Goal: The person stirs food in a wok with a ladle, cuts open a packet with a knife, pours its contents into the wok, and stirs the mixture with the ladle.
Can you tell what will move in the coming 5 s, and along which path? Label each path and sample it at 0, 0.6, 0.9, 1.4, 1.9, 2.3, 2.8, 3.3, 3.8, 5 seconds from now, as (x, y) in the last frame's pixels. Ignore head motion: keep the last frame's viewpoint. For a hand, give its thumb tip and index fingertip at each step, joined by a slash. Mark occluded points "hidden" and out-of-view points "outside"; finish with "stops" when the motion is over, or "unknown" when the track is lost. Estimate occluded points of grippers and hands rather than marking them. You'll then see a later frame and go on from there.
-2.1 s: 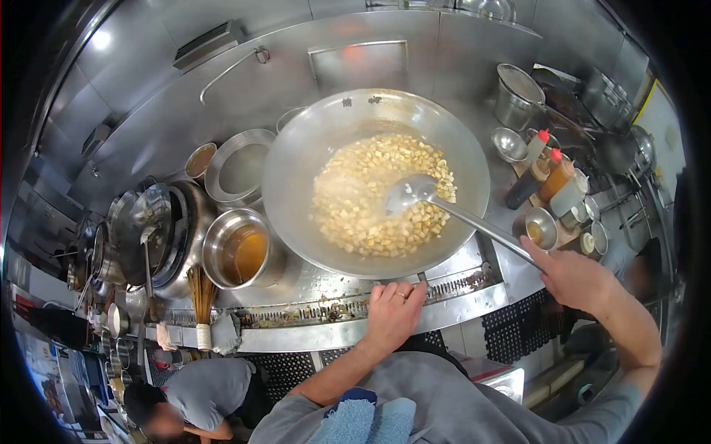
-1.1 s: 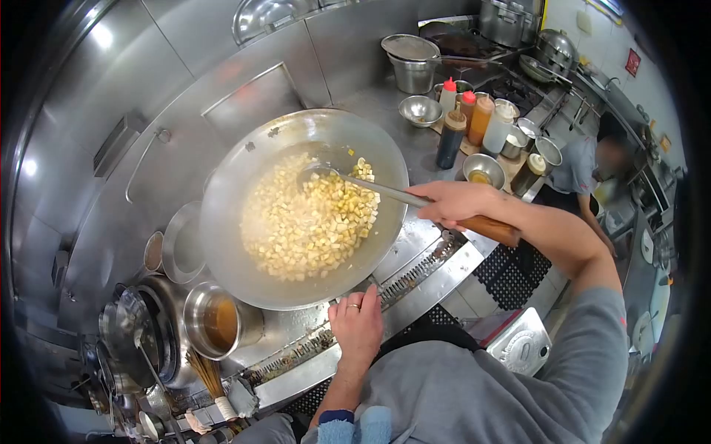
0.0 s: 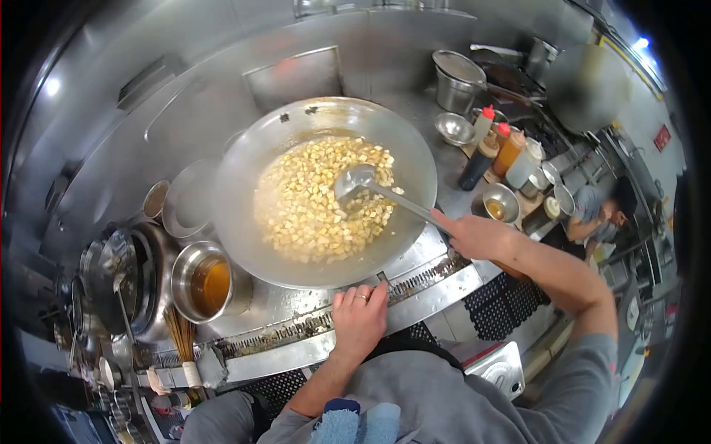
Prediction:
long steel ladle with wooden handle: (420, 210) (411, 199) (390, 175) (390, 214) (447, 232) (421, 183) (422, 220) (437, 193) (452, 200) (446, 241)
left hand: (385, 298)/(384, 285) (382, 300)/(382, 286) (382, 302)/(382, 288) (383, 298)/(382, 285) (381, 300)/(380, 286) (384, 299)/(380, 287) (391, 292)/(378, 291) (393, 290)/(379, 295) (393, 287)/(382, 293) (390, 288)/(375, 299)
right hand: (457, 242)/(437, 209) (432, 224)/(414, 203) (386, 176)/(386, 160) (429, 237)/(399, 203) (500, 277)/(474, 231) (436, 210)/(428, 183) (472, 261)/(445, 220) (453, 218)/(434, 192) (464, 226)/(452, 196) (458, 275)/(451, 236)

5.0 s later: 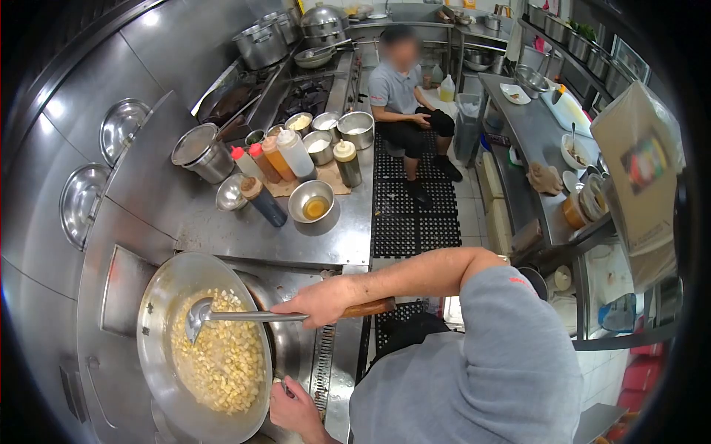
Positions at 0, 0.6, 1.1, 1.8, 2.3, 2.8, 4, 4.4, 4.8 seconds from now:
right hand: (307, 324)/(274, 306) (319, 330)/(279, 314) (320, 331)/(279, 314) (317, 332)/(279, 313) (314, 333)/(279, 314) (315, 334)/(279, 314) (314, 339)/(281, 316) stops

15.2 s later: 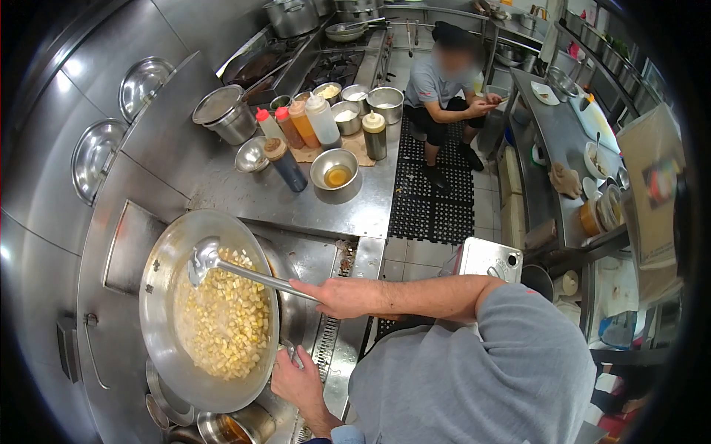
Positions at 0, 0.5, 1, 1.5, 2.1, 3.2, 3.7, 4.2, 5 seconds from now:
long steel ladle with wooden handle: (281, 285) (276, 284) (213, 289) (259, 301) stops
right hand: (322, 310)/(295, 277) (311, 305)/(284, 275) (227, 300)/(217, 293) (297, 274)/(286, 272) (381, 287)/(382, 289) (376, 287)/(378, 288) (376, 286)/(378, 287) (377, 286)/(378, 286) (396, 332)/(396, 332)

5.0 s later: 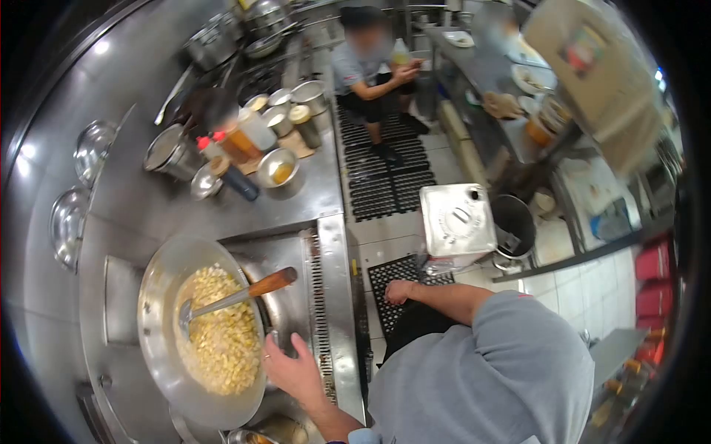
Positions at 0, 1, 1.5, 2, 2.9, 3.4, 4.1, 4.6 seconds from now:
blue plastic packet: (610, 220) (610, 220) (610, 220) (610, 220) (610, 220) (610, 220) (627, 235) (618, 296)
right hand: (389, 303)/(389, 303) (518, 316)/(518, 322) (508, 318)/(507, 322) (503, 321)/(502, 324) (512, 315)/(511, 319) (616, 265)/(615, 262) (643, 248)/(637, 249) (627, 300)/(624, 302)

